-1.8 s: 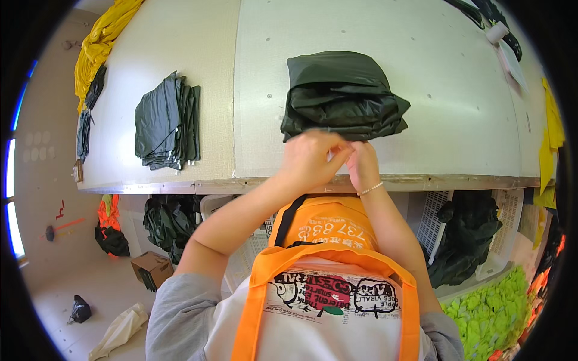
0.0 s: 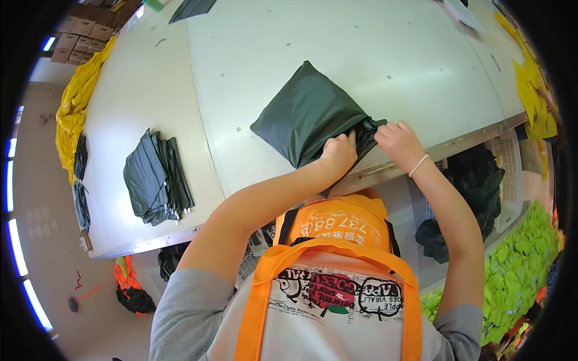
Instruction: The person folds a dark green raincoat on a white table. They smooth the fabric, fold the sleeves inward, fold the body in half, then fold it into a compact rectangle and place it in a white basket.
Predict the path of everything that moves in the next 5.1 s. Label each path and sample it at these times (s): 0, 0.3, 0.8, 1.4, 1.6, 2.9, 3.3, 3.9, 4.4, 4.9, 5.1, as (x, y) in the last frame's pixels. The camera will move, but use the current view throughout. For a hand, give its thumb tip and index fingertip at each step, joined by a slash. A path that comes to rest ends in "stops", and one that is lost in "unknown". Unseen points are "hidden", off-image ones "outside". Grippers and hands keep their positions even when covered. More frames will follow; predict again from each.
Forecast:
dark green pouch with POSEIDON label: (312, 116) (319, 110) (322, 112) (324, 139) (324, 143) (339, 159) (338, 164) (331, 145) (327, 168) (286, 254) (276, 239)
left hand: (342, 151)/(350, 138) (345, 133)/(355, 126) (360, 134)/(368, 121) (364, 157)/(371, 137) (370, 145)/(371, 123) (348, 100)/(348, 101) (348, 103)/(346, 105) (350, 82)/(346, 84) (293, 186)/(265, 181) (272, 291)/(264, 298) (294, 279)/(284, 280)
right hand: (384, 141)/(383, 141) (332, 183)/(329, 177) (342, 176)/(342, 175) (376, 148)/(381, 131) (374, 128)/(375, 128) (357, 99)/(356, 103) (359, 107)/(360, 106) (374, 190)/(374, 183) (361, 153)/(364, 151) (272, 254)/(262, 234) (300, 245)/(297, 233)

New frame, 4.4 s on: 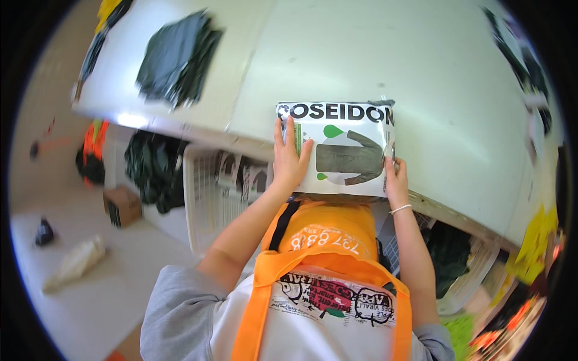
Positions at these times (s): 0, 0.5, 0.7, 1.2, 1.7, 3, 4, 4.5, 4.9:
dark green pouch with POSEIDON label: (338, 149) (249, 198) (247, 179) (247, 179) (247, 179) (247, 179) hidden hidden hidden
large dark green hooded raincoat: hidden hidden hidden hidden (438, 263) (457, 293) (460, 328) (448, 340) (448, 319)
left hand: (307, 143)/(285, 120) (217, 227)/(206, 229) (244, 227)/(234, 222) (351, 195)/(359, 183) (454, 222)/(466, 211) (439, 314)/(447, 317) (474, 271)/(474, 264) (460, 303)/(461, 296) (344, 335)/(367, 326)
right hand: (385, 159)/(386, 160) (241, 192)/(243, 167) (270, 199)/(274, 187) (389, 250)/(390, 249) (428, 266)/(428, 266) (471, 287)/(459, 286) outside unknown

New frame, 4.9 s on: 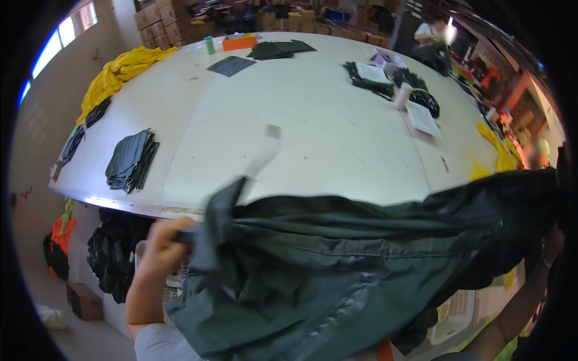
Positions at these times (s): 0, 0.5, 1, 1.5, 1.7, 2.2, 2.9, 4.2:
large dark green hooded raincoat: (339, 266) (344, 141) (333, 177) (335, 153) (332, 153) (329, 157) (332, 167) (332, 171)
left hand: (182, 246)/(198, 237) (258, 72)/(246, 68) (283, 135)/(278, 131) (333, 137)/(334, 129) (297, 152)/(298, 157) (336, 187)/(335, 186) (352, 144)/(352, 146) (334, 184)/(331, 172)

